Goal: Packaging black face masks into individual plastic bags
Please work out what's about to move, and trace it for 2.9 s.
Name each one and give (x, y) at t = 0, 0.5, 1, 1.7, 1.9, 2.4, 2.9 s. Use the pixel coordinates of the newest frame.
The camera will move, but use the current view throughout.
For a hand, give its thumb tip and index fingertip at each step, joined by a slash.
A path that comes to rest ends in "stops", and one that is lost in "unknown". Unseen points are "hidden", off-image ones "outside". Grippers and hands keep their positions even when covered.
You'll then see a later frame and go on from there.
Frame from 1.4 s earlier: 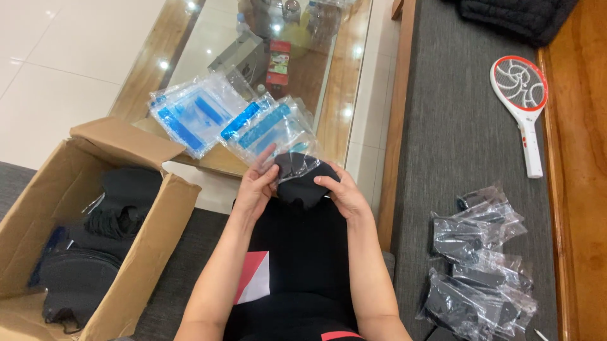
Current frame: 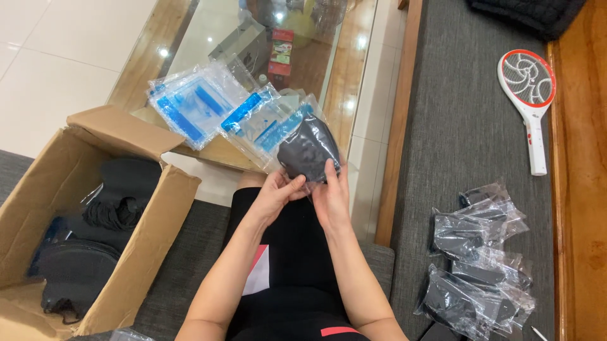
black face mask: (308, 152) (295, 185) (300, 171) (319, 156) (327, 154) (390, 180) (447, 264)
clear plastic bag: (305, 148) (295, 188) (299, 169) (315, 157) (319, 154) (405, 178) (450, 263)
left hand: (307, 175)/(305, 166) (288, 182)/(286, 153) (284, 172)/(278, 150) (303, 168)/(309, 142) (277, 149)/(287, 128) (269, 151)/(258, 131) (248, 138)/(241, 121)
right hand: (330, 155)/(333, 146) (316, 171)/(311, 161) (301, 187)/(319, 163) (322, 170)/(331, 152) (326, 167)/(339, 149) (391, 190)/(403, 186) (444, 271)/(453, 273)

